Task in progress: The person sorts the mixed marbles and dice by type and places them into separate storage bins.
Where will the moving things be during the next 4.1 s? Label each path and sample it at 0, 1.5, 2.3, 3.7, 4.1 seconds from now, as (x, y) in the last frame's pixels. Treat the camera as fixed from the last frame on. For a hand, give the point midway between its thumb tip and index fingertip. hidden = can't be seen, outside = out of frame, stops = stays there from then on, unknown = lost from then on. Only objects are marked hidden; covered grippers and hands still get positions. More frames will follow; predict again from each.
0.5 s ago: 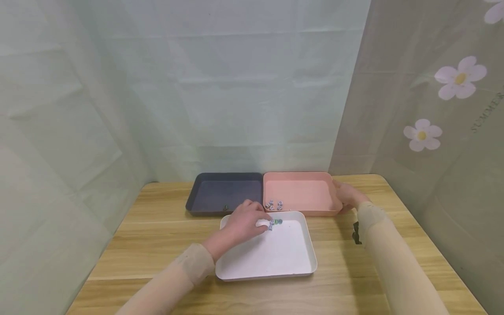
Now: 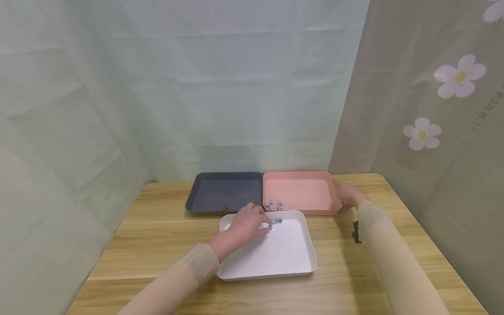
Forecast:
small white die: (270, 227) (270, 230) (275, 222) (278, 190) (276, 184)
left hand: (261, 229) (261, 235) (266, 225) (268, 191) (268, 185)

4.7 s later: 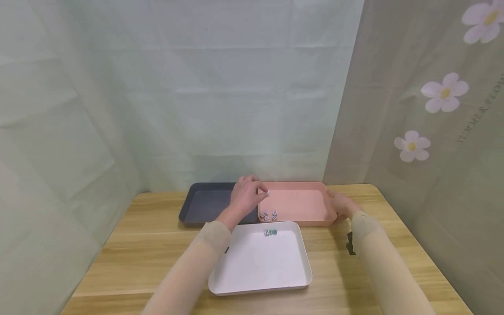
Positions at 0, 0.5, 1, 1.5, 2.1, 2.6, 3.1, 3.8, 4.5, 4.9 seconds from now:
small white die: hidden (273, 204) (278, 211) (280, 213) stops

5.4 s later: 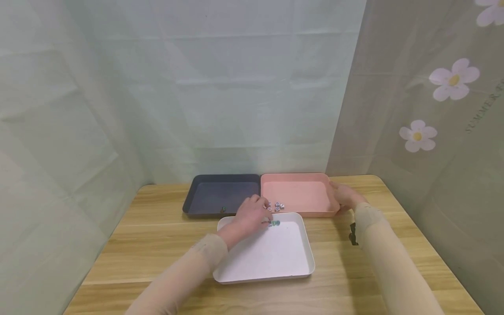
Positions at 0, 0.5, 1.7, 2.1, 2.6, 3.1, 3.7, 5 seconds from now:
small white die: (270, 223) (270, 223) (269, 219) (268, 209) (269, 200) (271, 198) (271, 197) (272, 208)
left hand: (262, 223) (261, 224) (260, 222) (259, 213) (259, 202) (262, 199) stops

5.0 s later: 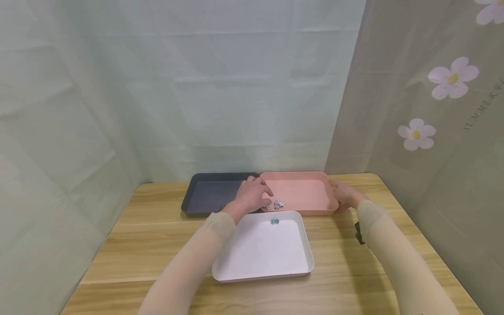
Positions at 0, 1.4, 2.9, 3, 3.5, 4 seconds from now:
left hand: (263, 200) (265, 210) (263, 223) (262, 222) (260, 224) (264, 223)

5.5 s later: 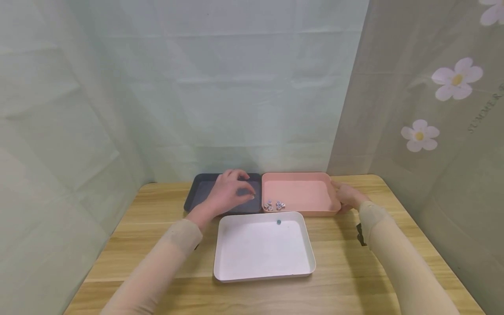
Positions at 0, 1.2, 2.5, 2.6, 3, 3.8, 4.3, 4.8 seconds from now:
green glass marble: (254, 196) (216, 198) (220, 208) stops
left hand: (244, 197) (207, 198) (209, 202) (209, 201) (215, 196) (227, 192) (243, 195) (256, 202)

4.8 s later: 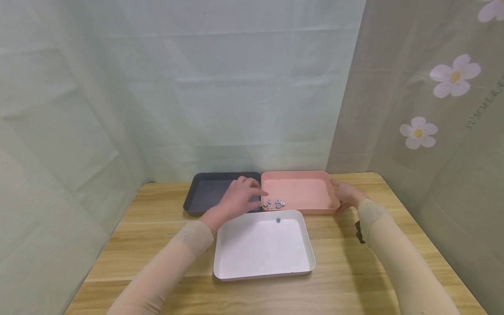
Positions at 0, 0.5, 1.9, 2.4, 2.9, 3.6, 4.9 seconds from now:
teal glass marble: (278, 220) (278, 220) (279, 219) (278, 220) (278, 218) (279, 215) (259, 193)
left hand: (255, 200) (265, 207) (269, 218) (268, 217) (267, 215) (270, 216) (249, 194)

